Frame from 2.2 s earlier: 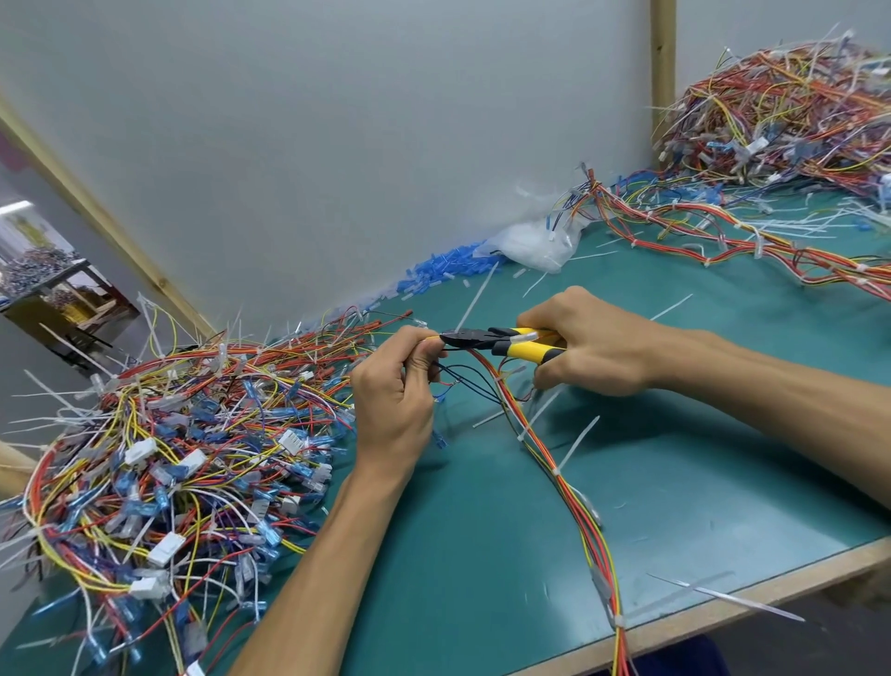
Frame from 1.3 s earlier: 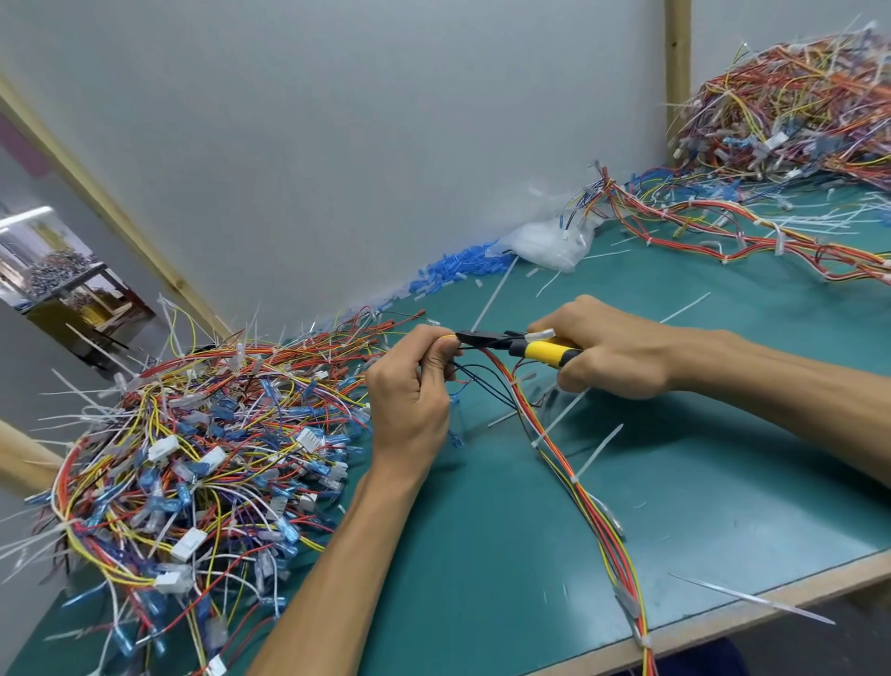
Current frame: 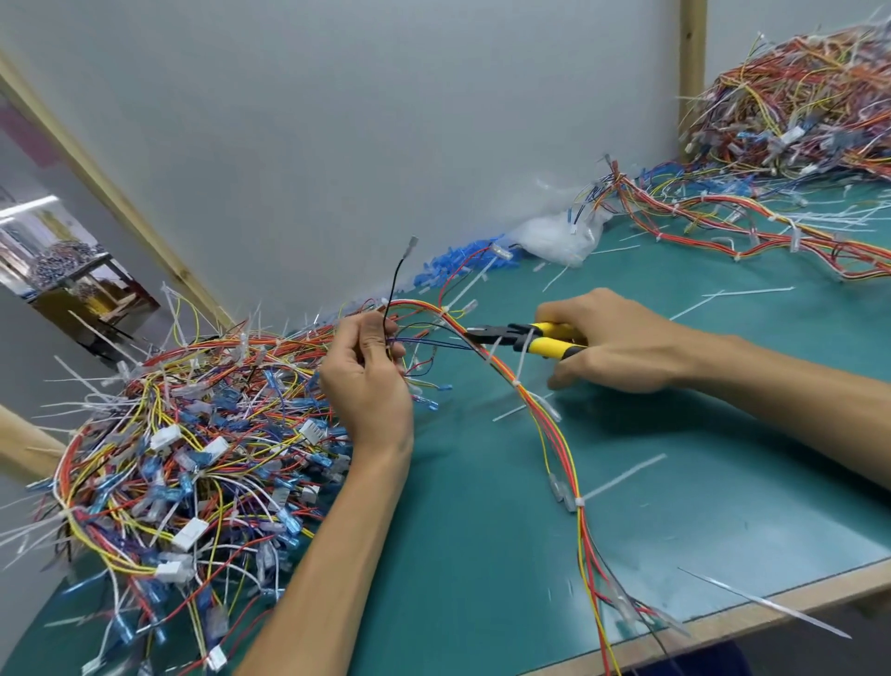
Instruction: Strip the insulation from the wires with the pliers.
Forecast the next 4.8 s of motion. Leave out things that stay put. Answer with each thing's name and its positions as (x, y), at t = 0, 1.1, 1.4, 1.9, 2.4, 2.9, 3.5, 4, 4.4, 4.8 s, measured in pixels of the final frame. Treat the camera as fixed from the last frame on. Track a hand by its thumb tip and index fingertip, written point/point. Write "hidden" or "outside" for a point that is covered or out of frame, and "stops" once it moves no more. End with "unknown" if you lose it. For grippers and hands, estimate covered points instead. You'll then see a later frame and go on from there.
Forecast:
yellow-handled cutting pliers: (530, 340) (531, 325) (529, 337) (533, 330) (535, 315) (531, 315) (532, 313) (532, 331) (538, 339) (539, 335)
zip-tied red and yellow wire harness: (473, 344) (502, 334) (505, 362) (519, 366) (531, 341) (524, 342) (528, 340) (529, 358) (533, 369) (537, 366)
left hand: (367, 315)/(394, 326) (395, 317)/(417, 323) (417, 351)/(462, 304) (467, 335)/(478, 306) (478, 331)/(472, 315) (469, 321)/(472, 329) (464, 322)/(476, 335) (463, 336)/(468, 351) stops
right hand: (547, 378)/(563, 351) (541, 368)/(574, 354) (546, 374)/(575, 357) (555, 364)/(577, 340) (548, 331)/(573, 321) (553, 333)/(563, 310) (537, 322)/(562, 313) (558, 363)/(570, 339) (562, 376)/(575, 353) (574, 373)/(579, 358)

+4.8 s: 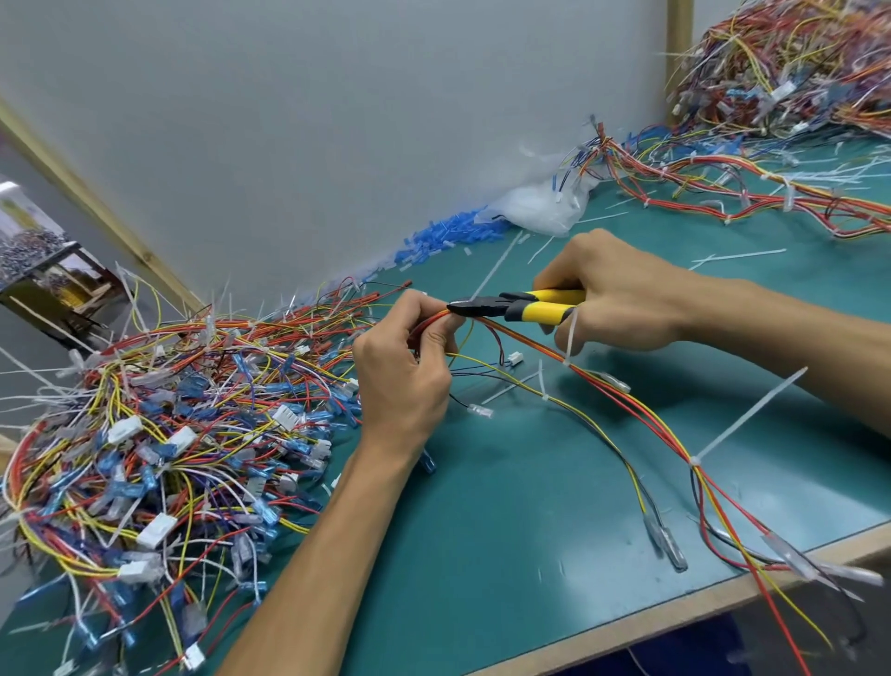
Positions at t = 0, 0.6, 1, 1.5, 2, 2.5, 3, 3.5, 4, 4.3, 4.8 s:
zip-tied red and yellow wire harness: (522, 339) (522, 337) (509, 324) (505, 322) (509, 323) (516, 336) (519, 344) stops
left hand: (444, 312)/(447, 329) (445, 311)/(460, 312) (427, 301)/(436, 310) (426, 298)/(433, 307) (428, 300)/(437, 311) (436, 312)/(445, 326) stops
right hand: (561, 344)/(566, 329) (556, 337)/(572, 324) (559, 332)/(565, 308) (552, 337)/(562, 313) (549, 345)/(542, 325) (550, 351)/(542, 328) (552, 355)/(568, 334) (561, 354)/(566, 332) (574, 352)/(579, 327) stops

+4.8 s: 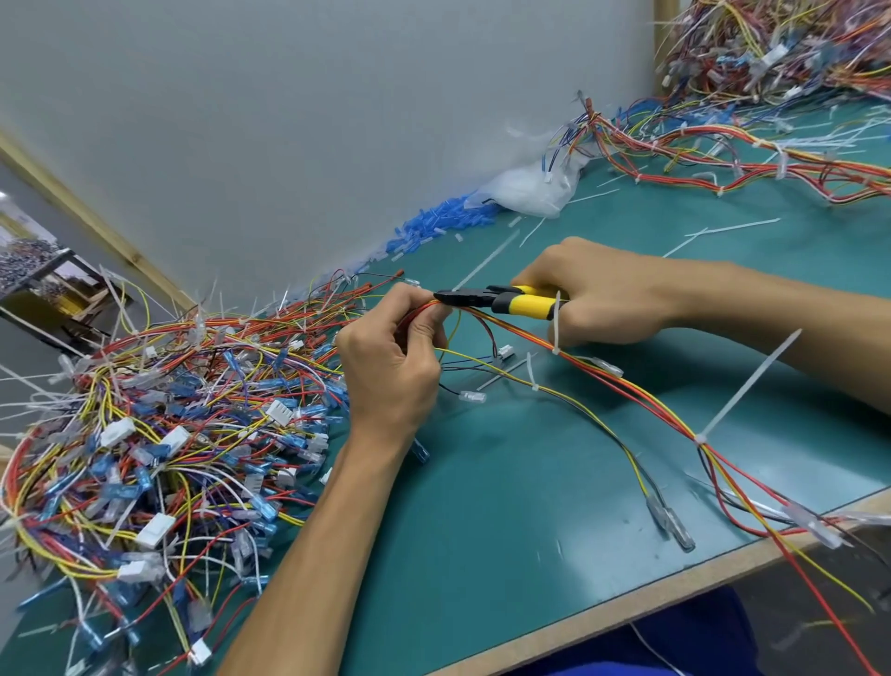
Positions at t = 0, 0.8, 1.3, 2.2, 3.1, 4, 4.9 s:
yellow-handled cutting pliers: (511, 301) (511, 300) (515, 296) (517, 243) (518, 259) (503, 288) (527, 301)
zip-tied red and yellow wire harness: (512, 328) (512, 325) (518, 326) (436, 270) (423, 259) (438, 282) (465, 315)
left hand: (432, 302)/(440, 316) (430, 299)/(438, 312) (435, 302)/(442, 320) (362, 272)/(375, 282) (360, 273)/(371, 290) (427, 297)/(424, 264) (454, 299)/(434, 308)
right hand: (561, 331)/(565, 306) (566, 339)/(557, 315) (576, 327)/(580, 295) (559, 293)/(565, 266) (529, 271)/(539, 236) (542, 330)/(514, 336) (569, 325)/(572, 303)

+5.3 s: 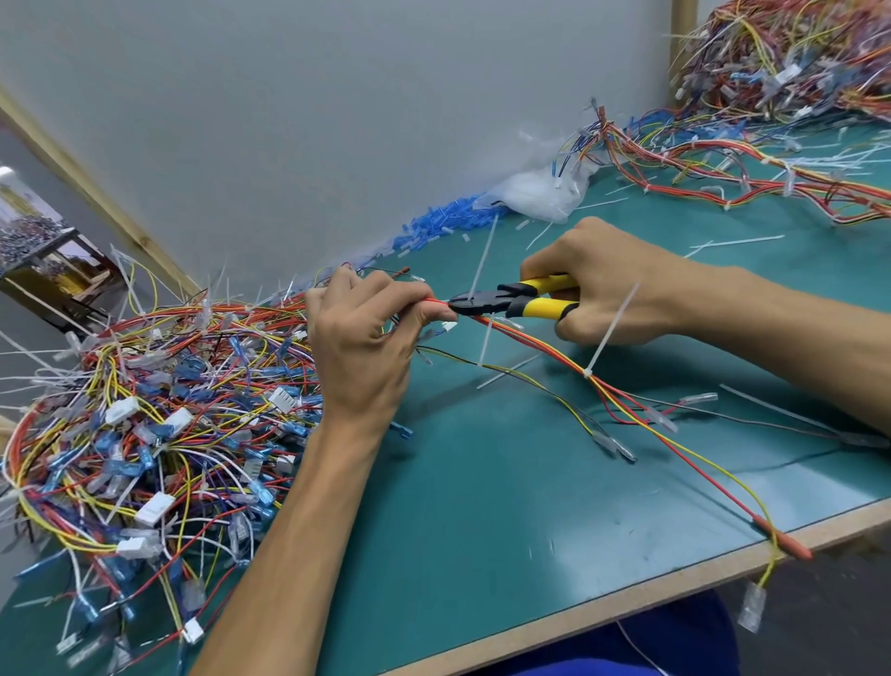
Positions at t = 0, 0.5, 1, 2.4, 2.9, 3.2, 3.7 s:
left hand: (443, 289)/(434, 301) (454, 287)/(425, 305) (456, 287)/(417, 306) (464, 298)/(415, 330) (472, 307)/(409, 333) (475, 308)/(412, 339) (467, 304)/(411, 343)
right hand: (559, 317)/(575, 297) (562, 340)/(535, 340) (569, 346)/(533, 341) (523, 317)/(561, 314) (502, 323)/(545, 319) (513, 323)/(553, 318) (524, 327)/(555, 313)

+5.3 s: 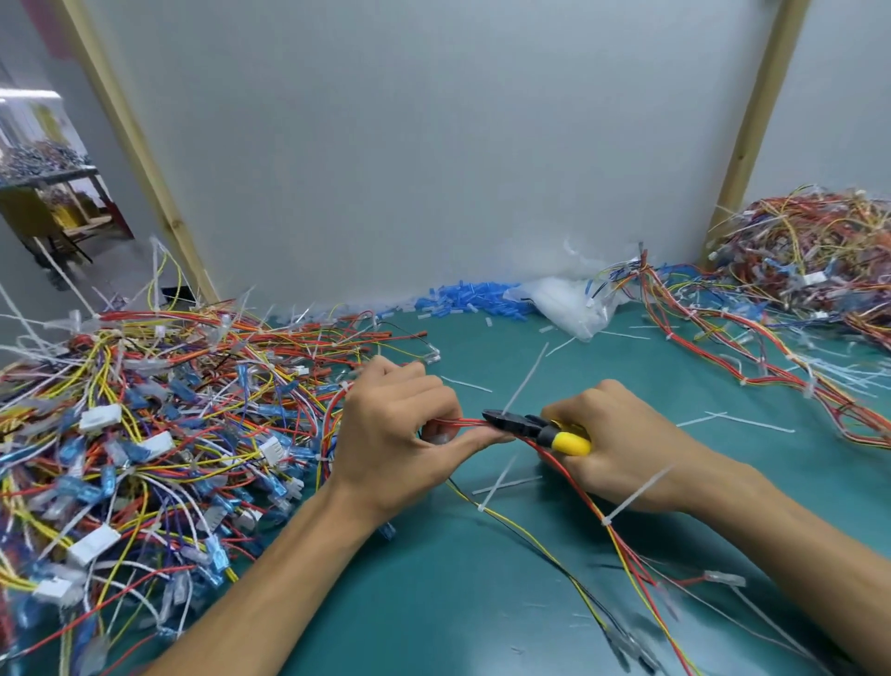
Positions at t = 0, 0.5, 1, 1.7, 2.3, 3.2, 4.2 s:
yellow-handled cutting pliers: (550, 435) (541, 436) hidden hidden hidden hidden (531, 430)
zip-tied red and yellow wire harness: (515, 435) (508, 435) hidden hidden hidden hidden (466, 420)
right hand: (554, 444)/(583, 448) (536, 444)/(576, 441) unknown

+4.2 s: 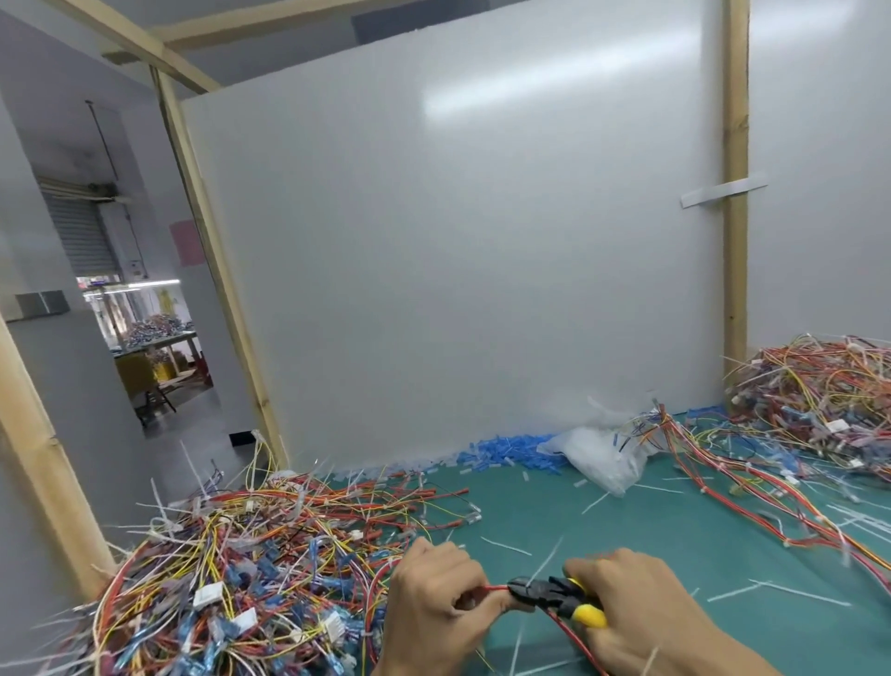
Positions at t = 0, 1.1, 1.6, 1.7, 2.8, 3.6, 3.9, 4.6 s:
yellow-handled cutting pliers: (568, 601) (580, 611) (578, 608) (576, 609) (585, 600) stops
zip-tied red and yellow wire harness: (504, 590) (512, 598) (517, 595) (520, 598) (528, 590) stops
right hand: (576, 608)/(598, 592) (577, 612)/(606, 600) (583, 617)/(615, 613) (584, 618)/(615, 614) (599, 626)/(622, 626) (583, 631)/(620, 637) (567, 640)/(597, 659) (580, 615)/(602, 614)

